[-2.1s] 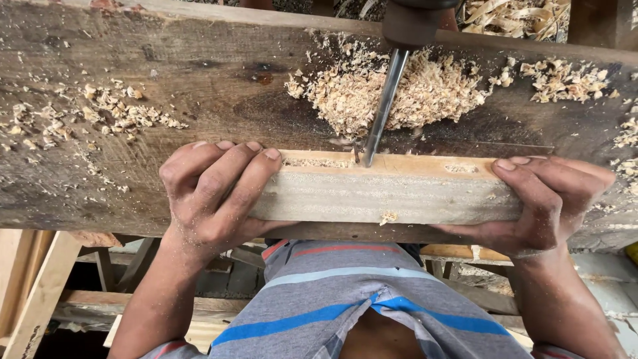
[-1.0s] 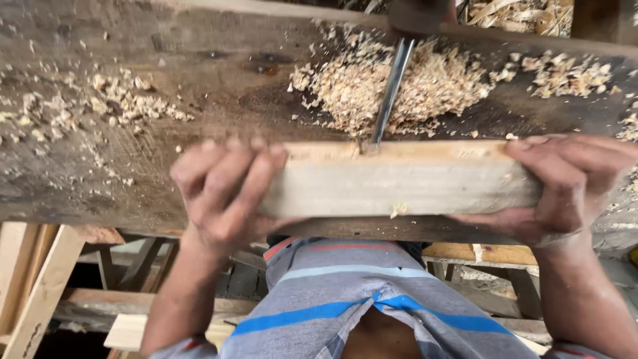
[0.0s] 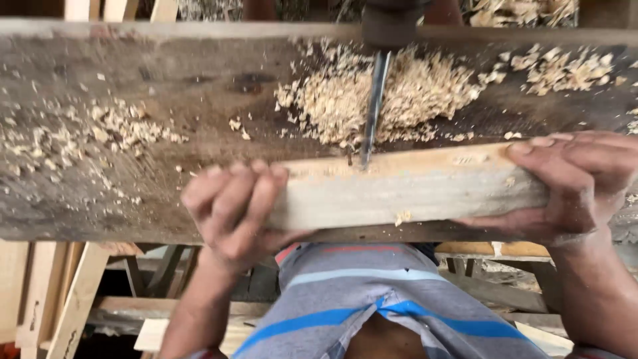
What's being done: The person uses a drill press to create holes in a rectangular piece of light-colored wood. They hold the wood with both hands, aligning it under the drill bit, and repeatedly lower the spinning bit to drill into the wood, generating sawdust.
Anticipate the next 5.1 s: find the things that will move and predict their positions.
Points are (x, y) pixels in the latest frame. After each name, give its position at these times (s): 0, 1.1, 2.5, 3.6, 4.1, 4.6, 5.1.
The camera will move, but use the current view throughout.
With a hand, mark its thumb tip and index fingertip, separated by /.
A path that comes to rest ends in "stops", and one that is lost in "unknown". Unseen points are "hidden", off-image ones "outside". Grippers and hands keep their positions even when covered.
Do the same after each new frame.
light-colored rectangular wood piece with slots: (404, 189) (409, 181) (386, 254) (369, 331) (373, 315) (346, 222) (353, 199)
left hand: (321, 227)/(275, 173) (323, 218)/(288, 160) (276, 335)/(218, 245) (293, 342)/(297, 337) (311, 323)/(273, 289) (269, 236)/(248, 202) (259, 226)/(240, 177)
right hand: (449, 220)/(531, 152) (455, 215)/(537, 154) (449, 242)/(536, 179) (422, 334)/(456, 302) (428, 332)/(478, 301) (419, 243)/(455, 196) (430, 234)/(466, 176)

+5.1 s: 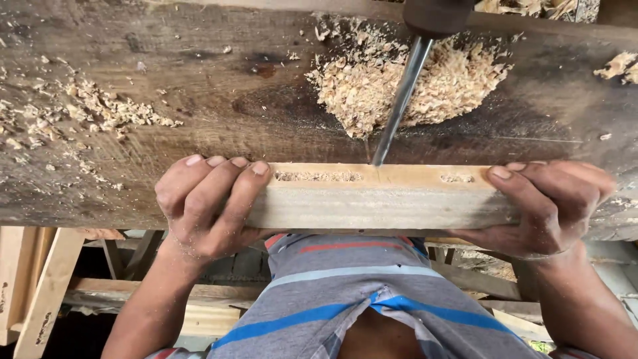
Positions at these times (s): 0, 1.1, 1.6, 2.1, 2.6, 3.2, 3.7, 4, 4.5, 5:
light-colored rectangular wood piece with slots: (381, 197) (396, 189) (403, 187) (409, 181) (408, 190) (416, 184) stops
left hand: (283, 224)/(262, 169) (305, 226)/(268, 153) (315, 222)/(270, 145) (308, 222)/(266, 138) (317, 228)/(275, 160) (320, 221)/(278, 143) (329, 213)/(288, 140) (275, 140)/(274, 146) (330, 218)/(272, 155) (320, 190)/(278, 145)
right hand: (453, 236)/(497, 179) (466, 239)/(516, 164) (468, 237)/(530, 159) (472, 226)/(541, 150) (466, 223)/(529, 158) (469, 228)/(542, 156) (468, 217)/(546, 154) (465, 223)/(545, 154) (475, 222)/(543, 153) (475, 222)/(544, 156)

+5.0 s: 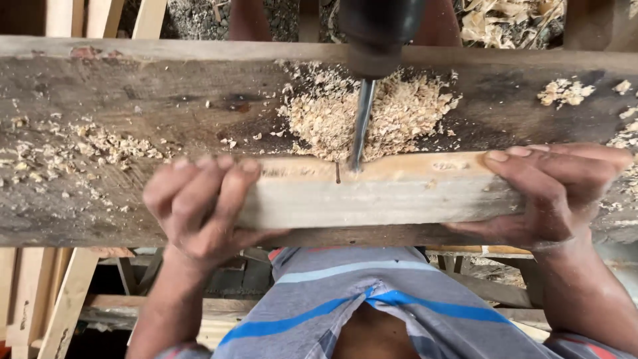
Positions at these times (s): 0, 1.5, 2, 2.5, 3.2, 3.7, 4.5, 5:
light-colored rectangular wood piece with slots: (379, 192) (439, 192) (395, 184) (402, 184) (417, 193) (420, 186) (462, 187) (395, 193)
left hand: (290, 202)/(246, 163) (297, 179)/(322, 202) (252, 206)/(241, 167) (264, 178)/(275, 186) (279, 175)/(263, 179) (301, 188)/(256, 174) (337, 186)/(300, 173) (270, 187)/(231, 188)
right hand: (442, 227)/(498, 162) (484, 207)/(532, 154) (462, 218)/(529, 153) (477, 211)/(492, 176) (479, 213)/(505, 183) (490, 220)/(519, 177) (534, 189)/(572, 153) (462, 214)/(491, 182)

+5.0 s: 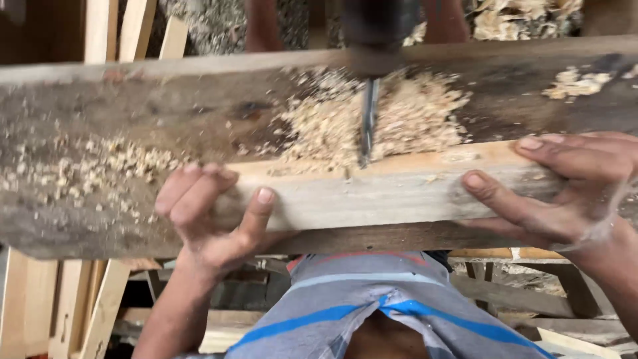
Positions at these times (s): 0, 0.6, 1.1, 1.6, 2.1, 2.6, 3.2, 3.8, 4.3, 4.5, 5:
light-colored rectangular wood piece with slots: (381, 189) (470, 199) (411, 352) outside hidden hidden hidden outside (380, 343) (373, 297) (375, 290)
left hand: (261, 186)/(221, 186) (341, 206)/(329, 212) outside outside outside outside outside outside (330, 355)/outside (307, 325)/(264, 302) (302, 330)/(264, 279)
right hand: (454, 211)/(480, 177) (562, 181)/(599, 147) (475, 337)/(506, 311) outside unknown

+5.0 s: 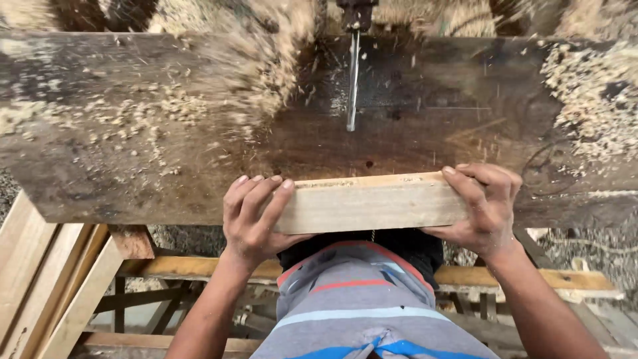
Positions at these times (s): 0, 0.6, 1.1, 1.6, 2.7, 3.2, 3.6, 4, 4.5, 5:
light-colored rectangular wood piece with slots: (371, 203) (352, 222) (408, 249) (371, 222) (343, 148) (342, 129) (337, 121) (337, 116) (338, 110) (354, 117)
left hand: (315, 235)/(289, 188) (225, 247)/(211, 176) (263, 257)/(223, 224) (312, 244)/(292, 220) (285, 165)/(265, 130) (280, 149)/(258, 112) (279, 141)/(259, 103) (279, 138)/(257, 96) (281, 129)/(257, 87) (295, 140)/(268, 100)
right hand: (413, 222)/(447, 173) (399, 265)/(429, 200) (510, 279)/(484, 199) unknown

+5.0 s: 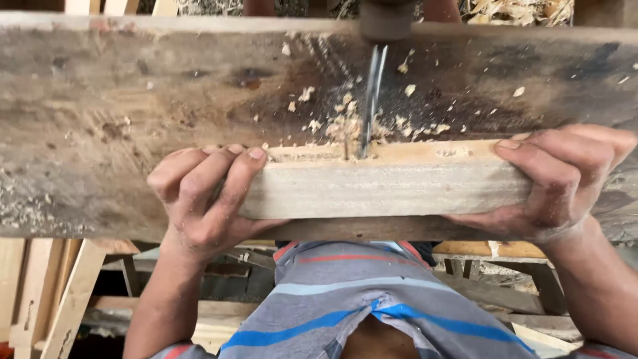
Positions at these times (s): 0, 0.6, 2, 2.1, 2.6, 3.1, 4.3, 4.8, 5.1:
light-colored rectangular wood piece with slots: (383, 182) (375, 185) (376, 176) (382, 182) (387, 180) (385, 177) (367, 220) (346, 227) (352, 213)
left hand: (299, 215)/(257, 155) (292, 208)/(249, 157) (290, 213)/(245, 150) (292, 214)/(250, 159) (300, 196)/(252, 151) (298, 208)/(248, 154) (320, 247)/(280, 203) (299, 229)/(304, 214) (297, 244)/(279, 196)
right hand: (448, 221)/(510, 150) (440, 224)/(499, 150) (443, 219)/(506, 147) (444, 226)/(504, 152) (448, 215)/(517, 146) (448, 220)/(508, 144) (437, 243)/(475, 195) (410, 257)/(437, 210) (411, 252)/(452, 195)

